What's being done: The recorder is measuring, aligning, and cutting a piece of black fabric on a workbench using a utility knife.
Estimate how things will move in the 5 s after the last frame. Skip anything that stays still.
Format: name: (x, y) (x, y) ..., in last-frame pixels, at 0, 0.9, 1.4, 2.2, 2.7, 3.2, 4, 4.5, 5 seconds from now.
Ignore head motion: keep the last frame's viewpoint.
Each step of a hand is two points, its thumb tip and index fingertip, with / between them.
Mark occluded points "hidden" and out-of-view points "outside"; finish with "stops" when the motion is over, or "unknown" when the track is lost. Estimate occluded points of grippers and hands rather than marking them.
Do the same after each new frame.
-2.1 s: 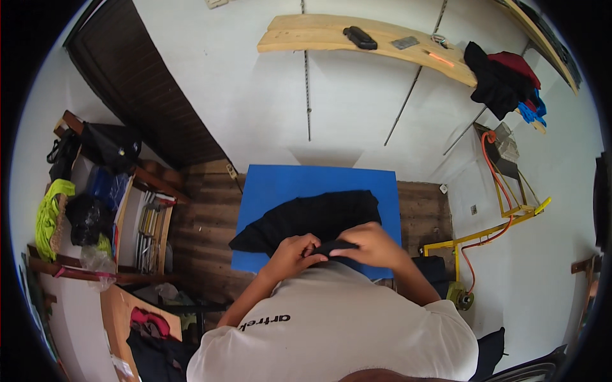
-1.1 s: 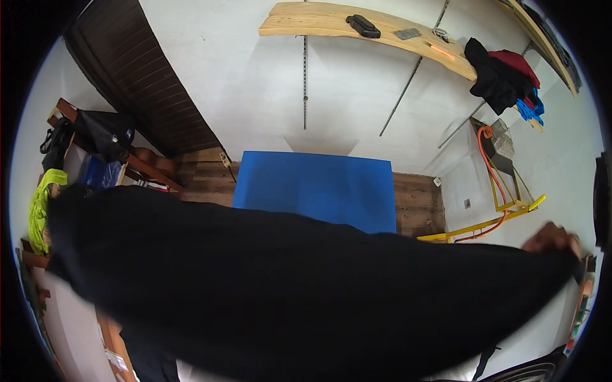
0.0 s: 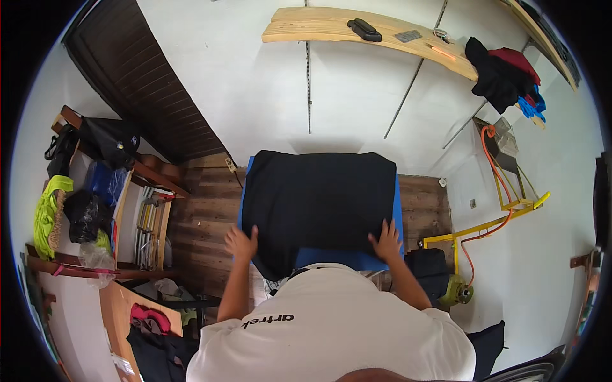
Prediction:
black T-shirt: (318, 202) (305, 180) (306, 186) (307, 201) (310, 205) (311, 187) (316, 208) (317, 210) (296, 127)
left hand: (255, 228)/(233, 222) (208, 161)/(217, 160) (234, 214)/(233, 202) (237, 236)/(232, 233) (239, 246)/(238, 244) (223, 191)/(222, 191) (235, 251)/(238, 244) (236, 258)/(241, 253) (195, 130)/(200, 117)
right hand: (372, 231)/(388, 217) (441, 159)/(440, 160) (343, 216)/(343, 197) (384, 243)/(387, 239) (386, 245)/(387, 241) (393, 201)/(395, 195) (399, 250)/(390, 237) (399, 257)/(393, 246) (434, 121)/(427, 110)

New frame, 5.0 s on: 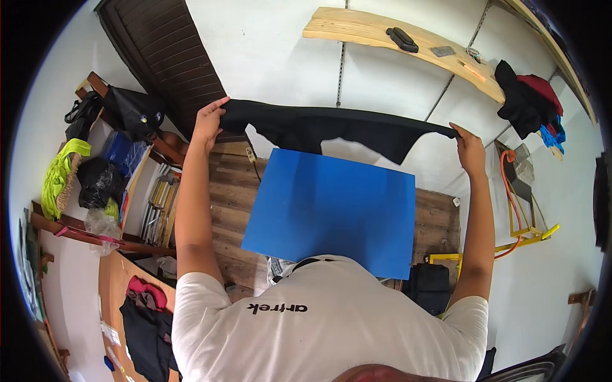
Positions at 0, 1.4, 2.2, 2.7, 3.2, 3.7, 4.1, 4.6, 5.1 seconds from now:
black T-shirt: (325, 124) (330, 210) (338, 197) (337, 196) (342, 194) (340, 194) (334, 195) stops
left hand: (224, 113)/(231, 101) (240, 254)/(246, 246) (252, 197)/(252, 199) (254, 189)/(250, 192) (318, 219)/(317, 204) (330, 233)/(327, 207) (331, 232)/(328, 207) (265, 195)/(260, 197) (272, 188)/(269, 185)
right hand: (458, 138)/(452, 126) (407, 279)/(405, 271) (411, 227)/(413, 235) (408, 225)/(412, 229) (347, 228)/(355, 216) (390, 234)/(403, 218) (392, 234)/(404, 217) (309, 212)/(313, 216) (309, 203)/(314, 210)

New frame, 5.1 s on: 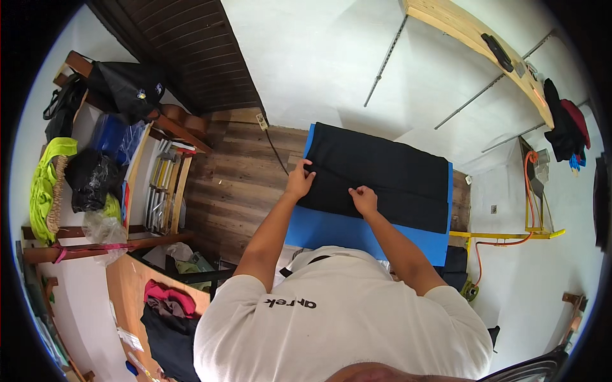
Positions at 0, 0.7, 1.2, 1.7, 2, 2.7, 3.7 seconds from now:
left hand: (312, 171)/(307, 167) (313, 197)/(318, 167) (309, 198)/(315, 168) (323, 192)/(315, 171) (293, 177)/(288, 178) (295, 161)/(290, 163) (289, 191)/(285, 202)
right hand: (351, 187)/(356, 194) (345, 200)/(349, 190) (343, 206)/(351, 188) (344, 207)/(354, 184) (396, 219)/(415, 208) (407, 230)/(428, 225) (441, 224)/(444, 231)

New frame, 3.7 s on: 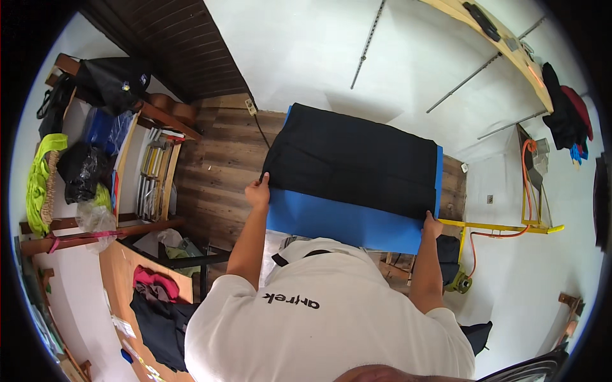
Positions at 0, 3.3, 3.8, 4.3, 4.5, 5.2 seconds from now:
black T-shirt: (354, 160) (362, 175) (362, 175) (354, 179) stops
left hand: (267, 174)/(265, 186) (297, 168)/(292, 163) (286, 137)/(280, 135) (294, 118)/(286, 116) (294, 121)/(286, 118) (293, 113)/(286, 111)

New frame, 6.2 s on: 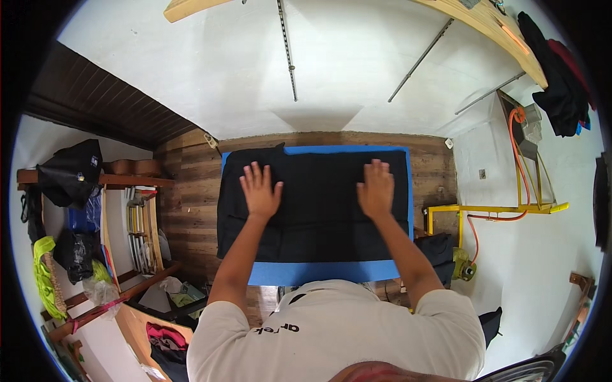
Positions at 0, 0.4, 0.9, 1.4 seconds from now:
left hand: (281, 184)/(267, 166) (273, 170)/(258, 151) (238, 165)/(230, 153) (222, 180)/(219, 176)
right hand: (360, 185)/(369, 166) (356, 168)/(362, 150) (392, 158)/(393, 147) (408, 191)/(410, 187)

